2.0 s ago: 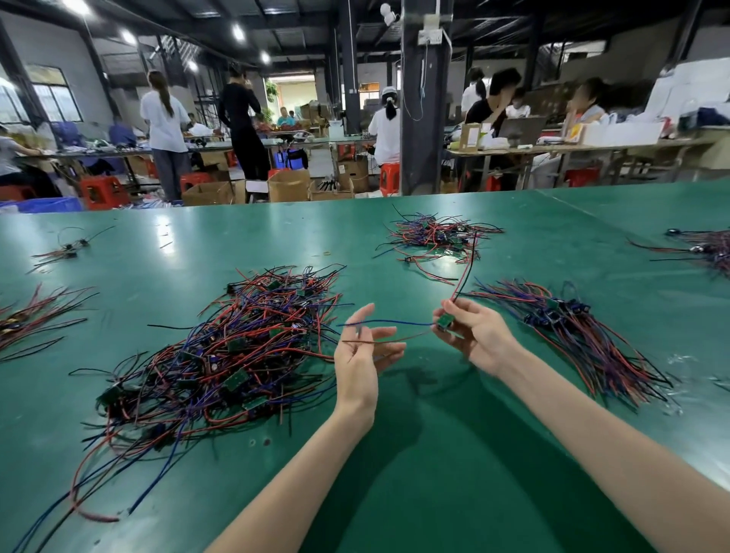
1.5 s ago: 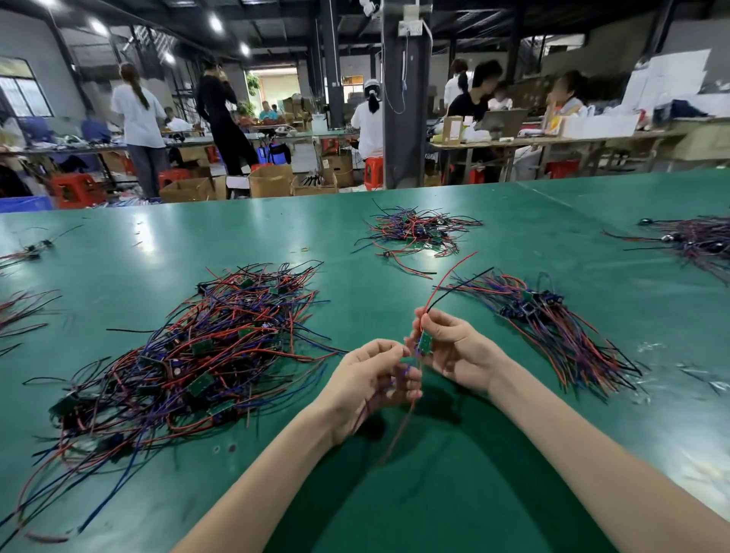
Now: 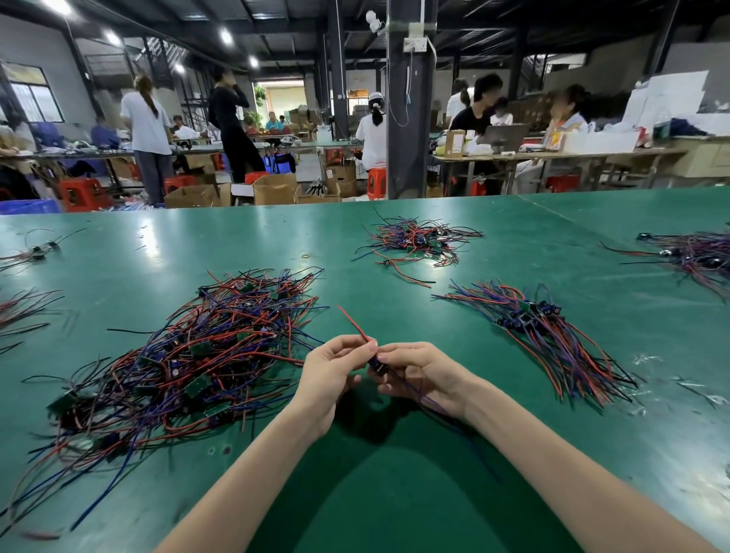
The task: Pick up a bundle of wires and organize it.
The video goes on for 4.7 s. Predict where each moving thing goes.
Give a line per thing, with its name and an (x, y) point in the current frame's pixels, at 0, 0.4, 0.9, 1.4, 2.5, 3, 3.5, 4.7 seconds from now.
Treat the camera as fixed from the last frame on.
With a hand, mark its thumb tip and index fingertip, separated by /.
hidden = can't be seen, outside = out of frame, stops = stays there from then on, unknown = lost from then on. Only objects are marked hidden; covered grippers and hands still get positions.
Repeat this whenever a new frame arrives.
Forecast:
small circuit board with red, black and blue wires: (379, 365) (382, 371) (392, 371) (391, 367) (401, 364) (400, 369) stops
left hand: (377, 346)/(373, 344) (375, 354)/(366, 343) (379, 347)/(375, 343) (382, 347)/(378, 342) (377, 330)/(378, 333) (359, 323)/(358, 336) (342, 316)/(343, 333) (318, 302)/(332, 312)
right hand: (377, 362)/(364, 358) (373, 361)/(377, 362) (382, 359)/(389, 361) (383, 356)/(374, 364) (389, 353)/(387, 367) (385, 356)/(389, 375) (383, 359)/(390, 377) (383, 362)/(391, 381)

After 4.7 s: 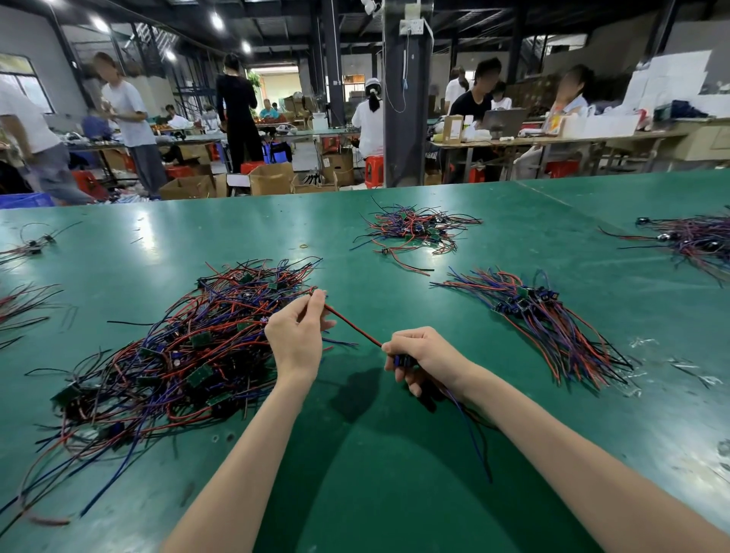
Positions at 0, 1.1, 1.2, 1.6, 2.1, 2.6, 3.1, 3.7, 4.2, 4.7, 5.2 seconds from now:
small circuit board with red, black and blue wires: (400, 360) (399, 365) (401, 358) (408, 320) (402, 322) (403, 320) (404, 324) (409, 322) (404, 322) (415, 315) (421, 317)
left hand: (317, 291)/(331, 301) (307, 288)/(319, 291) (306, 286)/(321, 289) (363, 307)/(371, 313) (408, 338)/(414, 340) (405, 342)/(416, 344) (408, 354)/(411, 355) (413, 355)/(416, 352) (415, 352)/(411, 354) (417, 349)/(422, 354) (419, 345)/(425, 359)
right hand: (383, 349)/(390, 368) (379, 353)/(384, 374) (379, 346)/(383, 367) (404, 303)/(397, 312) (399, 313)/(386, 321) (392, 334)/(385, 331) (395, 339)/(390, 332) (397, 337)/(393, 328) (393, 336)/(390, 332) (399, 329)/(403, 321) (405, 326)/(411, 325)

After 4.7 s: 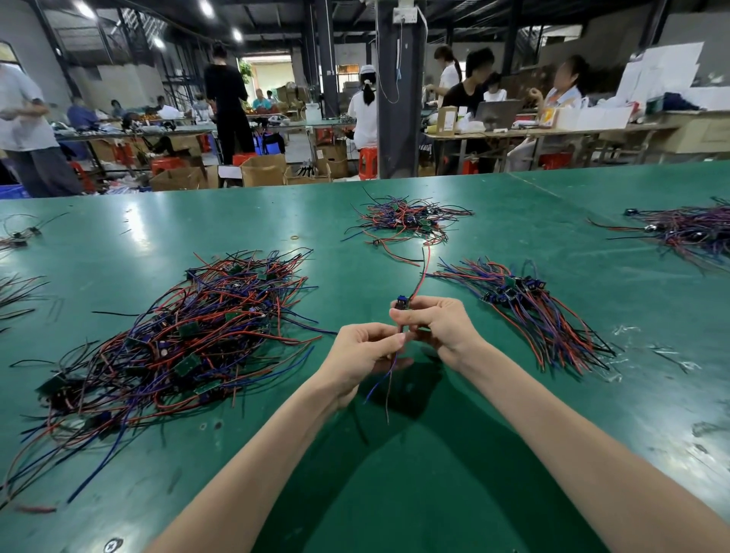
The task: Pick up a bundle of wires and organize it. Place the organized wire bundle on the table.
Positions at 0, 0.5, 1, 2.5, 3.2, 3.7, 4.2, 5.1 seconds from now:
small circuit board with red, black and blue wires: (403, 304) (408, 306) (417, 303) (423, 282) (515, 278) hidden hidden hidden
left hand: (404, 338)/(409, 342) (406, 334)/(411, 348) (417, 346)/(426, 347) (396, 377)/(400, 388) (416, 366)/(433, 378) (410, 358)/(426, 371) (402, 336)/(399, 353) (200, 301)/(203, 300)
right hand: (387, 318)/(390, 311) (393, 316)/(399, 314) (402, 312)/(410, 311) (406, 294)/(412, 292) (497, 269)/(509, 276) (498, 281)/(502, 275) (427, 338)/(419, 332) (417, 331)/(407, 329)

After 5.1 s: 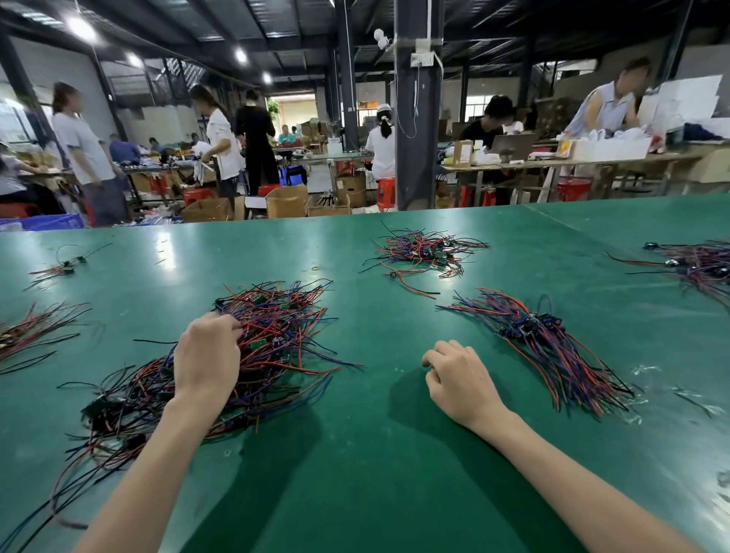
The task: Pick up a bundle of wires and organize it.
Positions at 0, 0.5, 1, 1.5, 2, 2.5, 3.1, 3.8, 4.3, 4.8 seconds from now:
small circuit board with red, black and blue wires: (242, 336) (332, 337) (383, 381) (402, 384) (403, 379) (408, 387) (421, 388) (427, 392) stops
left hand: (230, 333)/(233, 331) (339, 290)/(341, 287) (377, 336)/(380, 341) (396, 356)/(398, 350) (399, 361)/(399, 347) (402, 361)/(404, 345) (408, 367)/(409, 350) (410, 366)/(411, 366) (397, 355)/(404, 365) (383, 344)/(386, 360)
right hand: (433, 365)/(424, 363) (437, 364)/(429, 363) (388, 368)/(390, 380) (394, 382)/(394, 381) (399, 374)/(396, 385) (393, 370)/(387, 388) (406, 372)/(400, 397) (414, 378)/(406, 404) stops

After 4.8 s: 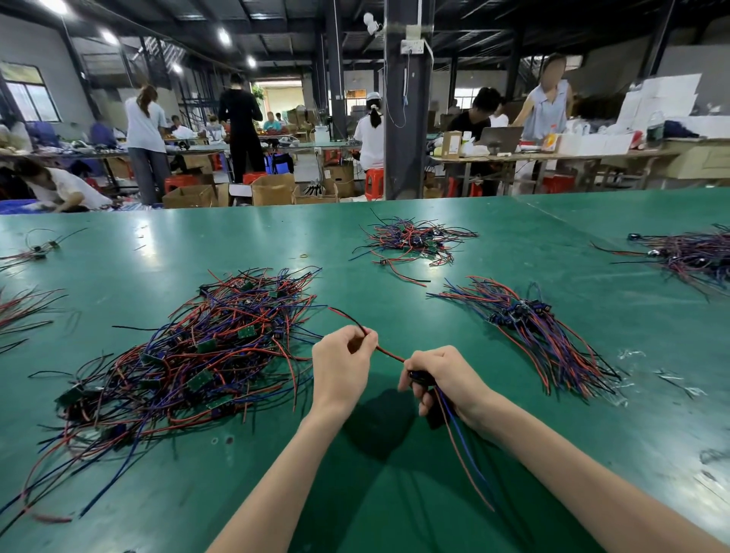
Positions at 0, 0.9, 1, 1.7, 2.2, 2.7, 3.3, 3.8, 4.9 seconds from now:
left hand: (375, 329)/(378, 345) (345, 318)/(360, 333) (351, 318)/(347, 349) (331, 318)/(349, 324) (334, 318)/(338, 323) (330, 318)/(326, 315) (320, 323)/(313, 319) (319, 317)/(304, 305) (318, 317)/(298, 308)

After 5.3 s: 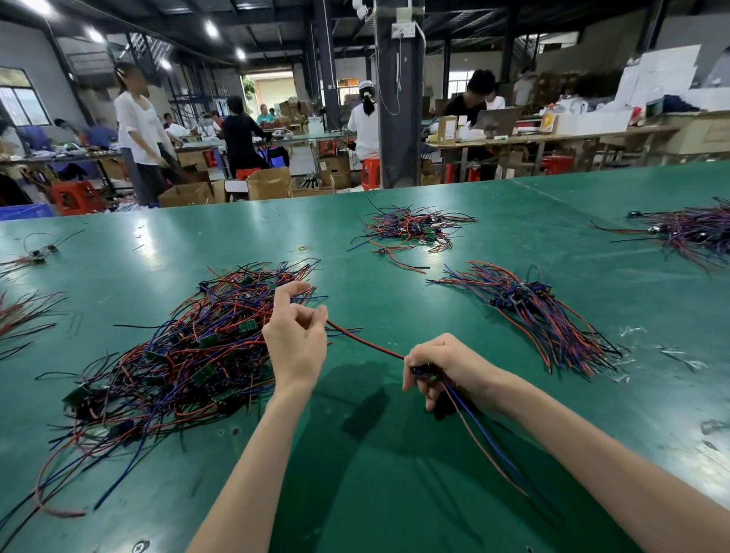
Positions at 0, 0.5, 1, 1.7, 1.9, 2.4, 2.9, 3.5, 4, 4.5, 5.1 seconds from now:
small circuit board with red, black and blue wires: (425, 371) (424, 370) (427, 368) (422, 353) (418, 354) (396, 344) (392, 350) (382, 350) (381, 351) (373, 348) (367, 346)
left hand: (321, 306)/(309, 285) (314, 306)/(290, 291) (321, 309)/(310, 306) (401, 329)/(407, 335) (407, 335)/(413, 336) (392, 326)/(392, 329) (387, 338)/(391, 345) (402, 352)/(399, 352) (399, 352)/(398, 358) (395, 347)/(394, 355) (389, 348)/(388, 357)
right hand: (406, 362)/(405, 389) (405, 362)/(403, 388) (409, 359)/(406, 385) (409, 340)/(401, 355) (405, 341)/(395, 356) (401, 355)/(402, 359) (403, 349)/(404, 358) (401, 355)/(400, 365) (405, 360)/(409, 365) (408, 357)/(406, 363) (412, 360)/(408, 368)

